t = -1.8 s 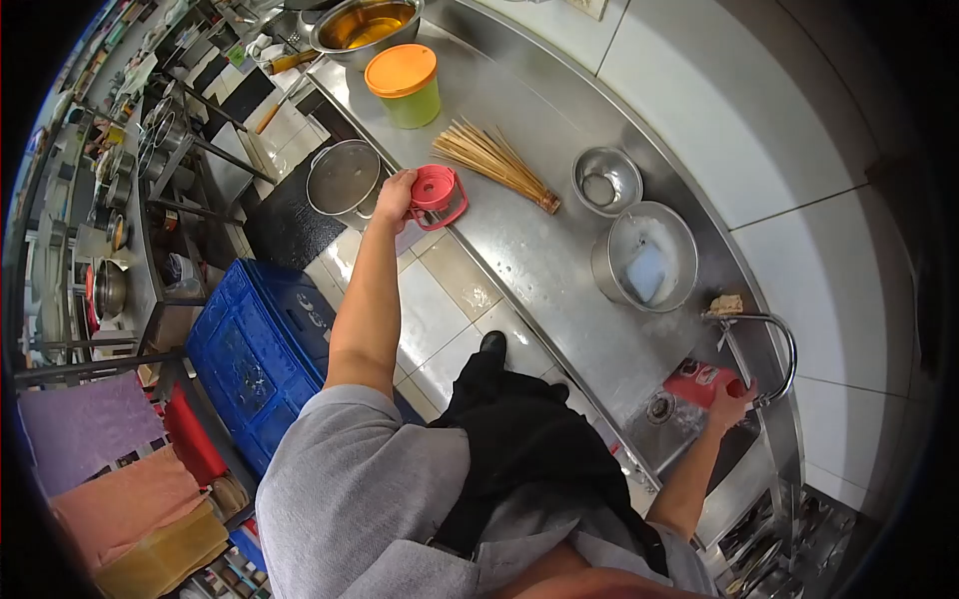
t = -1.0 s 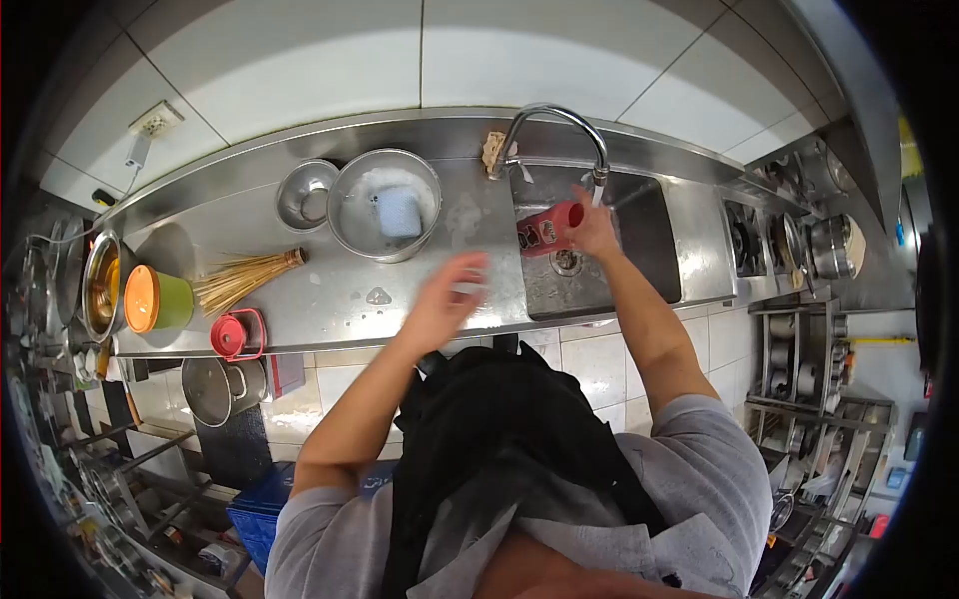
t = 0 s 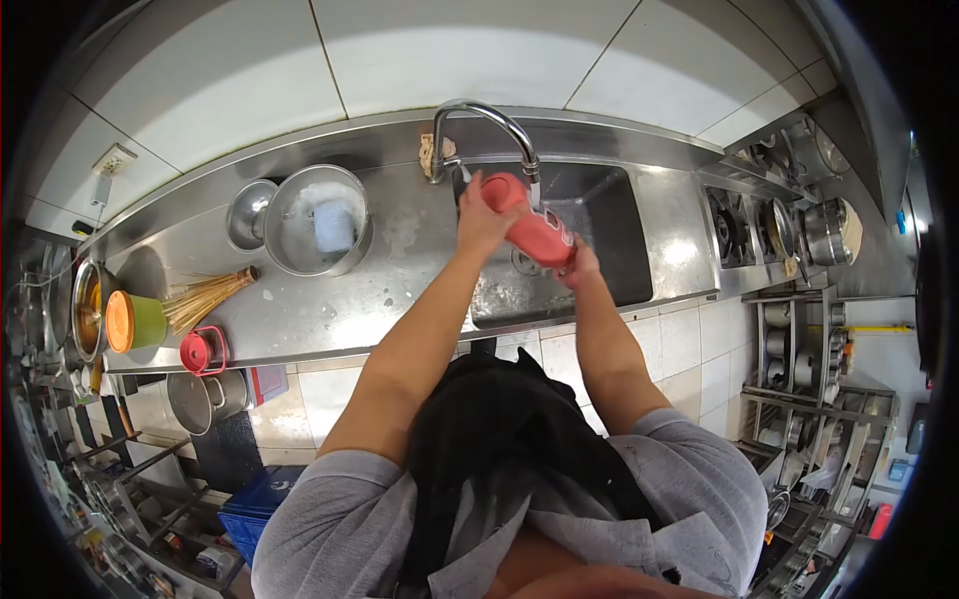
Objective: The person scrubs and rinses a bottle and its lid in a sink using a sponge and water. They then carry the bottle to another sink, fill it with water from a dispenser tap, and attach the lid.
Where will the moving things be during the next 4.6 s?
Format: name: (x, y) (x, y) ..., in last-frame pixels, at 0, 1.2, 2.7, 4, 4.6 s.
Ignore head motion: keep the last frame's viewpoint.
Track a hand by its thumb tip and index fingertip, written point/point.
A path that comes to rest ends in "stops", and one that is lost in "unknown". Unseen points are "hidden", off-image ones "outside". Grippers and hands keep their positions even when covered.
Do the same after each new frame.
pink bottle: (529, 223) (514, 220) (465, 270) (613, 218) (624, 223)
blue and green sponge: (333, 226) (333, 226) (320, 221) (625, 260) (639, 255)
left hand: (529, 215)/(482, 172) (478, 207)/(462, 214) (486, 285)/(432, 240) (603, 251)/(627, 193) (610, 254)/(641, 196)
right hand: (574, 235)/(562, 238) (580, 224)/(558, 222) (330, 223)/(307, 209) (637, 241)/(619, 231) (649, 239)/(634, 216)

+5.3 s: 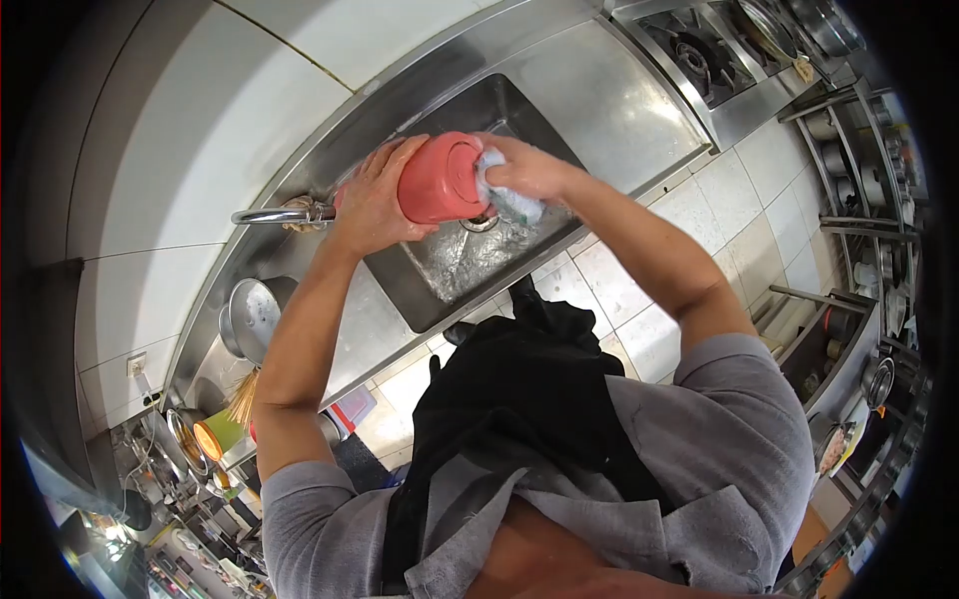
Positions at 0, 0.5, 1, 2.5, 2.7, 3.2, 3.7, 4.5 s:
pink bottle: (424, 181) (433, 180) (441, 198) (443, 186) (437, 191) (426, 170) (450, 171) (458, 183)
blue and green sponge: (508, 192) (530, 188) (514, 211) (510, 204) (510, 207) (502, 185) (536, 174) (534, 188)
left hand: (427, 223)/(422, 136) (437, 228)/(420, 135) (445, 245)/(416, 160) (473, 226)/(422, 150) (452, 235)/(423, 151) (438, 212)/(406, 129) (457, 222)/(435, 124) (463, 238)/(448, 139)
right hand: (483, 181)/(455, 153) (513, 150)/(474, 147) (493, 198)/(464, 169) (483, 176)/(461, 166) (486, 188)/(460, 160) (472, 165)/(442, 141) (506, 159)/(461, 118) (502, 164)/(473, 124)

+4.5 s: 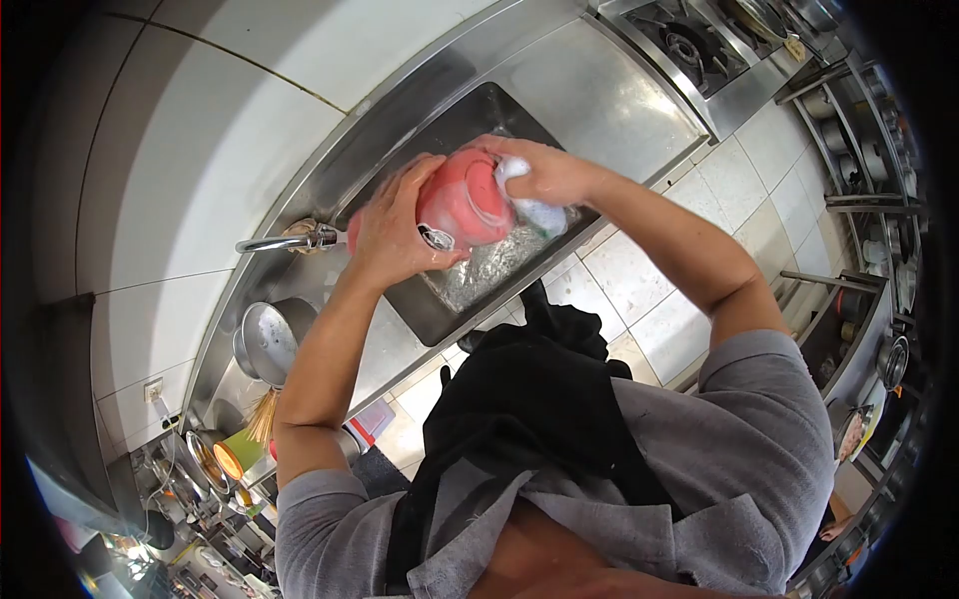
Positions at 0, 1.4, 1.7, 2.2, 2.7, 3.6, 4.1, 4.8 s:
pink bottle: (453, 201) (445, 207) (462, 236) (451, 226) (460, 255) (330, 316) (285, 433) (287, 447)
blue and green sponge: (529, 199) (522, 228) (533, 215) (525, 220) (520, 212) (415, 220) (409, 228) (269, 369)
left hand: (463, 254)/(439, 158) (454, 251)/(427, 168) (454, 287)/(455, 183) (446, 281)/(439, 182) (462, 306)/(454, 202) (365, 344)/(295, 303) (299, 454)/(248, 445) (290, 470)/(262, 451)
right hand: (496, 178)/(463, 139) (491, 215)/(459, 180) (501, 218)/(467, 184) (499, 213)/(478, 185) (499, 216)/(440, 173) (404, 187)/(388, 204) (399, 234)/(399, 214) (238, 331)/(243, 318)

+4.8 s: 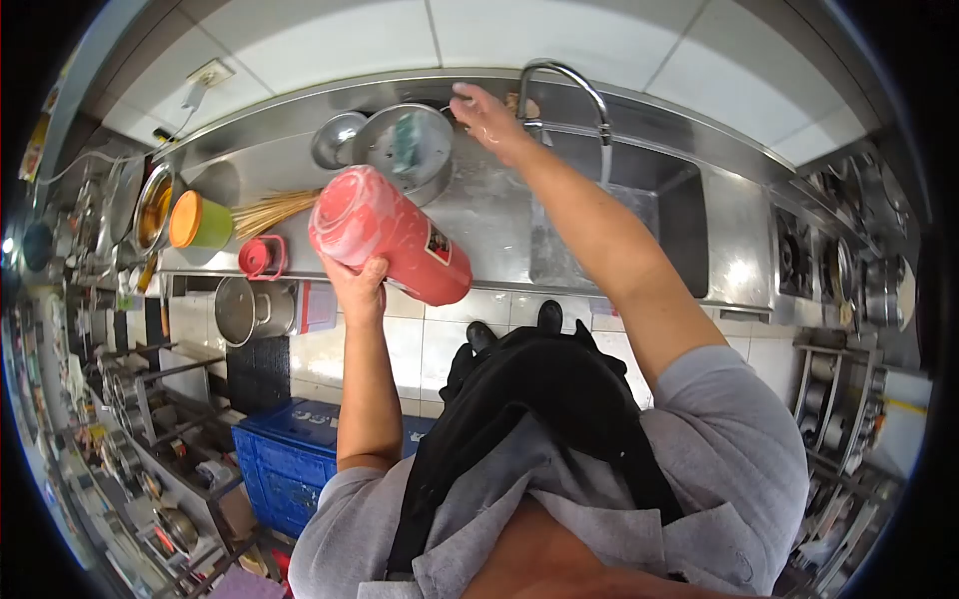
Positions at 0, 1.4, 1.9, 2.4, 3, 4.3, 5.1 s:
pink bottle: (390, 235) (601, 195) (612, 217) (602, 194) (591, 197) (589, 202) (618, 198)
left hand: (380, 259)/(327, 215) (596, 188)/(575, 164) (595, 196)/(576, 162) (563, 184)/(575, 194) (614, 214)/(570, 172) (476, 316)/(451, 281) (535, 264)/(512, 214)
right hand: (454, 99)/(453, 99) (574, 204)/(567, 186) (572, 205)/(565, 193) (617, 207)/(636, 163) (594, 163)/(601, 156) (599, 189)/(603, 185) (660, 173)/(659, 173)

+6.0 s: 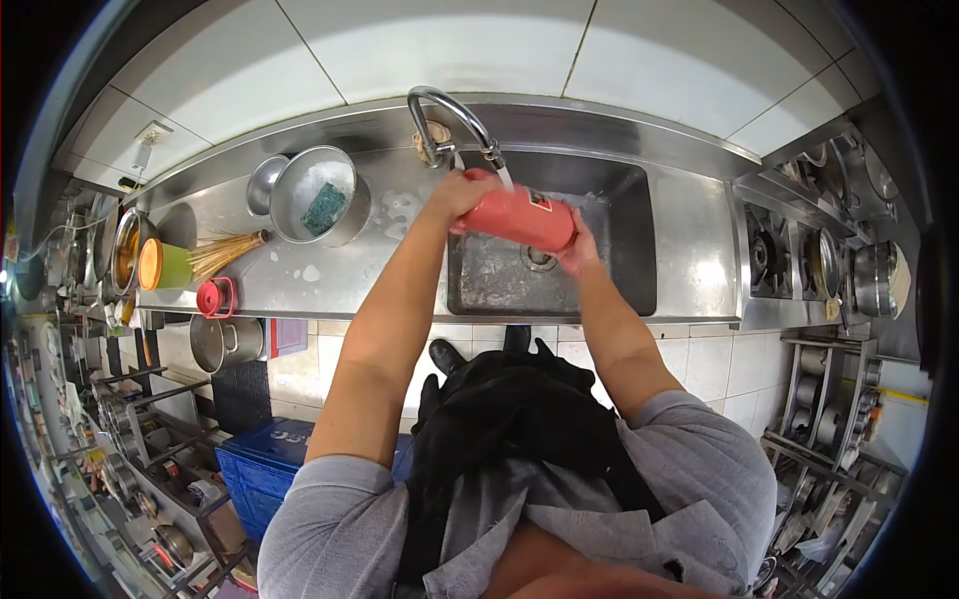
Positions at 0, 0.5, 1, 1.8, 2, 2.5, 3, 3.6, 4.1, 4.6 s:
pink bottle: (517, 214) (503, 231) (512, 244) (508, 217) (500, 200) (497, 228) (502, 224) (515, 241) (557, 211) (529, 214)
left hand: (500, 181)/(479, 190) (526, 230)/(467, 196) (514, 238)/(472, 195) (518, 242)/(489, 186) (525, 231)/(480, 189) (527, 251)/(477, 214) (492, 270)/(476, 226) (449, 287)/(433, 256) (508, 204)/(481, 186) (540, 227)/(503, 171)
right hand: (583, 208)/(564, 203) (477, 187)/(487, 182) (502, 196)/(515, 195) (517, 228)/(524, 220) (491, 202)/(504, 198) (488, 240)/(491, 190) (501, 213)/(514, 180) (507, 205)/(515, 172) (628, 206)/(620, 198) (572, 223)/(547, 227)

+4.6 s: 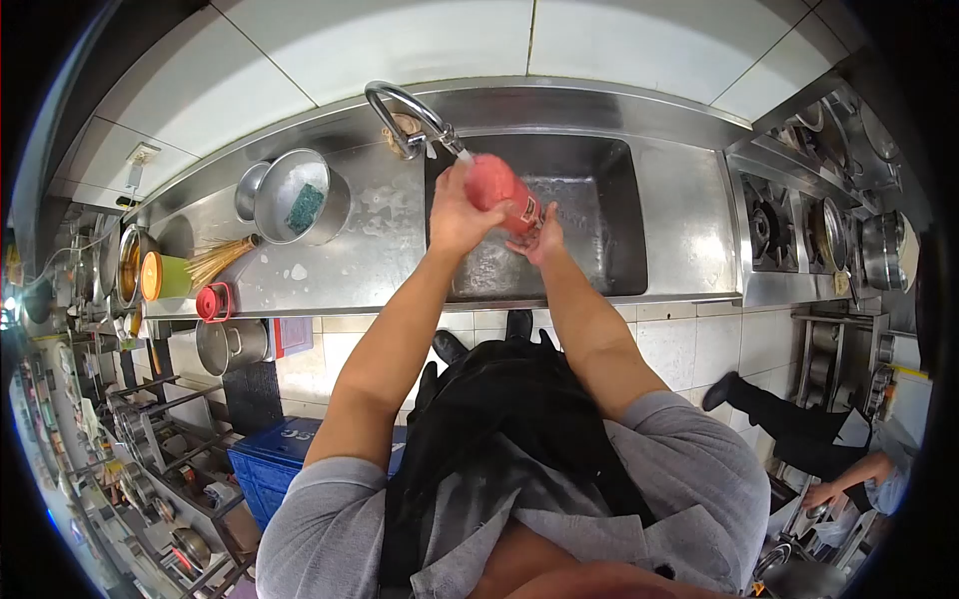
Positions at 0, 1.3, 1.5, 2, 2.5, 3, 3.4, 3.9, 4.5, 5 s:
pink bottle: (502, 196) (479, 202) (453, 189) (483, 214) (489, 228) (487, 216) (484, 218) (507, 191) (458, 202) (476, 207)
left hand: (507, 208)/(464, 155) (488, 224)/(465, 178) (484, 199)/(436, 177) (456, 257)/(417, 215) (375, 293)/(363, 262) (434, 271)/(430, 246) (462, 226)/(441, 216) (513, 192)/(477, 136) (433, 202)/(386, 172) (414, 230)/(444, 228)
right hand: (552, 203)/(529, 209) (491, 221)/(490, 210) (457, 192)/(461, 185) (499, 216)/(495, 212) (495, 220)/(488, 217) (491, 200)/(492, 197) (493, 200)/(489, 195) (566, 202)/(570, 203) (515, 176)/(496, 183) (517, 153)/(507, 130)

